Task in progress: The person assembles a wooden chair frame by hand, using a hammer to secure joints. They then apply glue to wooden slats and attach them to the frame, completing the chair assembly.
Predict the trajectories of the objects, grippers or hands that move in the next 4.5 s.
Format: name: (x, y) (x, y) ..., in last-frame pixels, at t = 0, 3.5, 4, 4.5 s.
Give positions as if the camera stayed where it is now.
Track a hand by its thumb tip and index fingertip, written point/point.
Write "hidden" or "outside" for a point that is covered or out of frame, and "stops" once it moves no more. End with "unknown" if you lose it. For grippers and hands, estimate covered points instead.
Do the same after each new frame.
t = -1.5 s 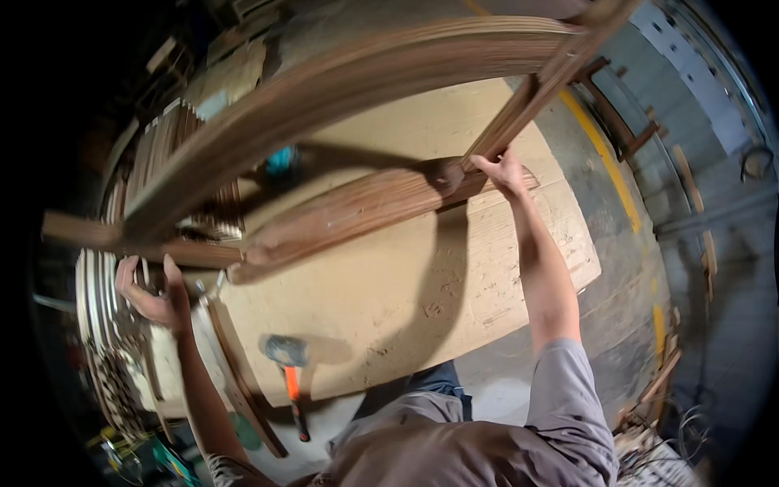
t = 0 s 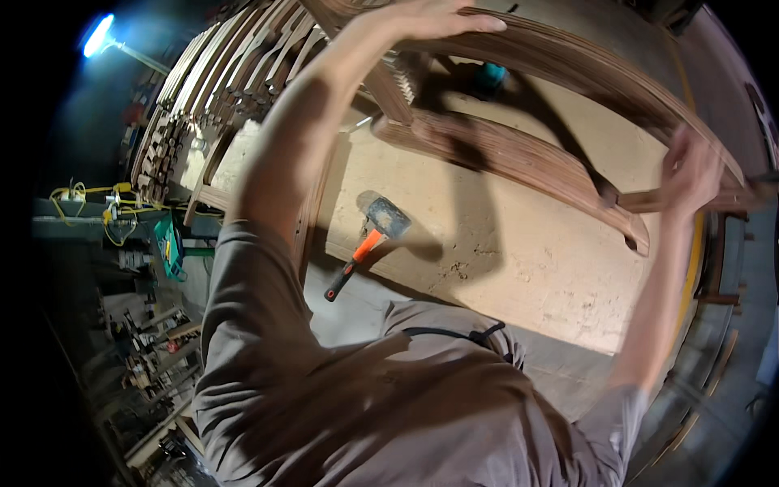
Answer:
H-shaped wooden chair frame: (590, 75) (601, 89) (625, 99) (616, 95)
curved wooden top rail: (517, 158) (565, 178) (591, 186) (588, 186)
left hand: (501, 25)/(469, 9) (590, 104)/(575, 51) (589, 105)/(590, 46) (575, 94)/(575, 39)

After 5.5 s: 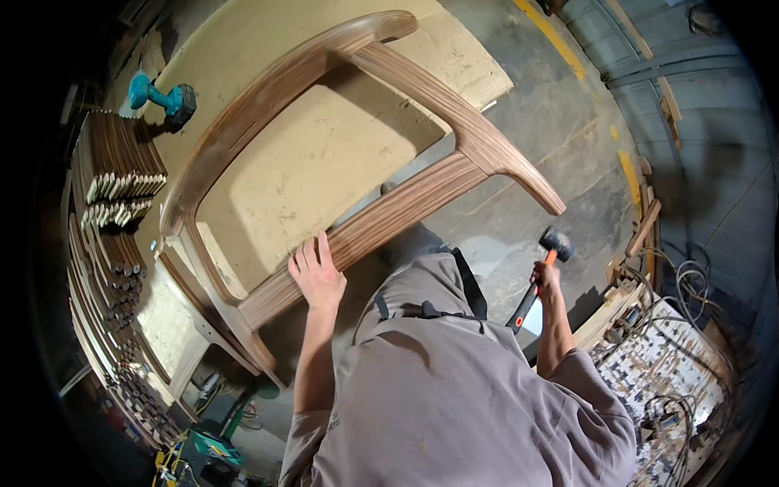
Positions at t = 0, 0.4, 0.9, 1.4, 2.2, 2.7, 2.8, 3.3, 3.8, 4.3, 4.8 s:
H-shaped wooden chair frame: (363, 231) (373, 227) (360, 234) (323, 270) (326, 256) (353, 248) (366, 240) (369, 237) (367, 239) stops
curved wooden top rail: (258, 103) (277, 93) (252, 120) (221, 157) (213, 176) (245, 124) (257, 114) (246, 145) (413, 37) stops
rubber mallet with orange and black handle: (544, 268) (506, 294) (495, 286) (400, 192) (286, 191) stops
left hand: (331, 267)/(320, 231) (337, 263)/(329, 232) (343, 268)/(329, 237) (355, 257)/(338, 237) (350, 247)/(334, 234) (405, 228)/(388, 205) (429, 211)/(412, 199) (455, 176)/(445, 190) (459, 172)/(459, 182) (467, 182)/(468, 187) (465, 176)/(465, 181)
right hand: (537, 261)/(538, 263) (494, 294)/(498, 294) (485, 292)/(488, 292) (410, 195)/(412, 187) (470, 115)/(476, 106) (512, 177)/(524, 147) (509, 195)/(517, 169) (505, 199)/(514, 186) stops

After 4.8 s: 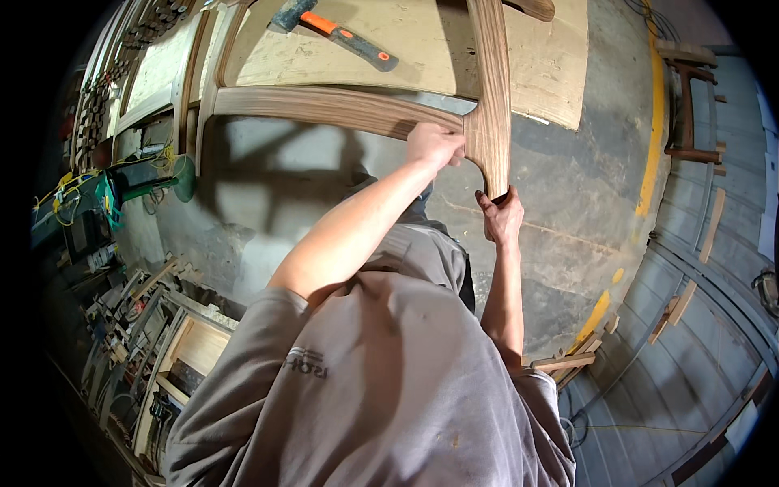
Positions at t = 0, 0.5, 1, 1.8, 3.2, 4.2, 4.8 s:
H-shaped wooden chair frame: (341, 107) (339, 106) (340, 109) (324, 96) hidden hidden hidden
curved wooden top rail: (531, 9) (530, 5) outside outside outside outside outside
rubber mallet with orange and black handle: (331, 29) (331, 29) (331, 29) (331, 29) (499, 24) (546, 10) outside
left hand: (464, 139)/(460, 144) (463, 133)/(459, 139) (468, 136)/(462, 155) (309, 122)/(311, 82) unknown
right hand: (479, 194)/(498, 193) (481, 194)/(501, 196) (481, 195)/(502, 195) (506, 212)/(533, 185) (486, 43)/(495, 50) (537, 18)/(544, 28) (388, 11)/(400, 10)

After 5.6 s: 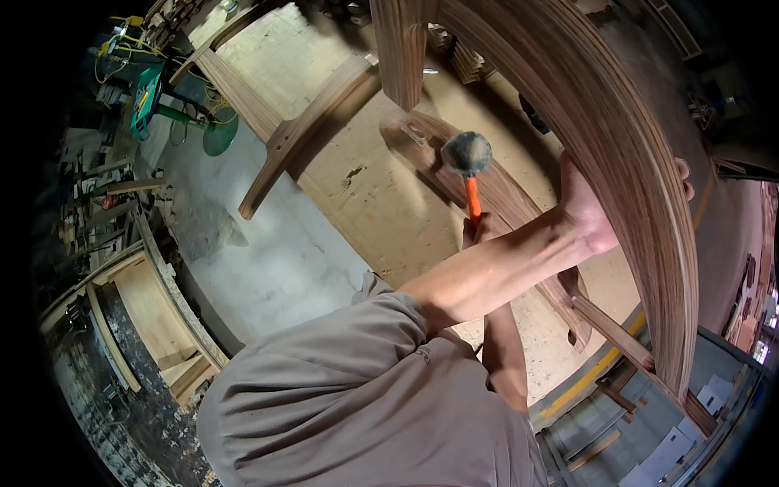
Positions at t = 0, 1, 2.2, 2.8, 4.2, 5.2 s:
H-shaped wooden chair frame: (615, 140) (489, 413) (403, 468) (399, 466) (436, 372) (491, 405)
rubber mallet with orange and black handle: (473, 205) (476, 321) stops
left hand: (598, 117)/(657, 155) (354, 253)/(330, 281) (337, 435)/(382, 428) (339, 448)/(382, 436) (451, 419)/(459, 437) (479, 437)/(483, 450)
right hand: (472, 230)/(480, 227) (541, 458)/(561, 415) (471, 475)/(525, 478) (490, 467)/(514, 455) (476, 462)/(475, 452) (437, 466)/(434, 460)

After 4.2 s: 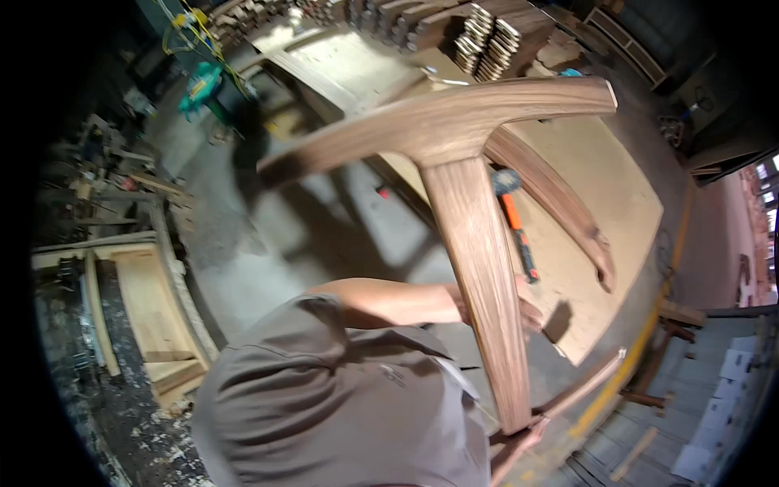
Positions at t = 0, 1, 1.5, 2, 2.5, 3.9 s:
H-shaped wooden chair frame: (487, 286) (549, 323) (596, 394) (588, 476) outside outside
left hand: (523, 282)/(537, 312) (558, 302)/(567, 321) (580, 423)/(597, 401) outside/(584, 471) (523, 464)/(534, 441) (568, 453)/(594, 428)
right hand: (546, 422)/(539, 416) (497, 450)/(490, 447) (502, 441)/(492, 435) (535, 472)/(552, 469) outside outside

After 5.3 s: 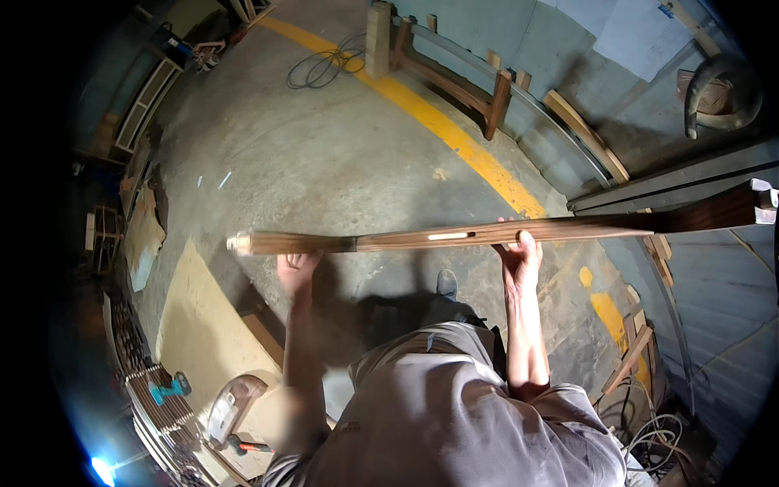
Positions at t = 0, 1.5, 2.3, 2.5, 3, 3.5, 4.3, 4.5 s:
H-shaped wooden chair frame: (487, 233) (372, 114) (367, 84) (402, 82) (445, 94) (454, 103) (441, 89) (436, 86)
left hand: (316, 251)/(301, 240) (338, 104)/(353, 119) (368, 87)/(371, 94) (357, 123)/(358, 131) (362, 171)/(362, 178) (371, 169)/(369, 174) (379, 175)/(377, 179) (377, 173)/(376, 177)
right hand: (523, 234)/(524, 221) (366, 116)/(372, 123) (389, 103)/(394, 95) (411, 99)/(418, 91) (455, 109)/(463, 100) (463, 118)/(468, 108) (448, 101)/(455, 93) (445, 98)/(453, 93)

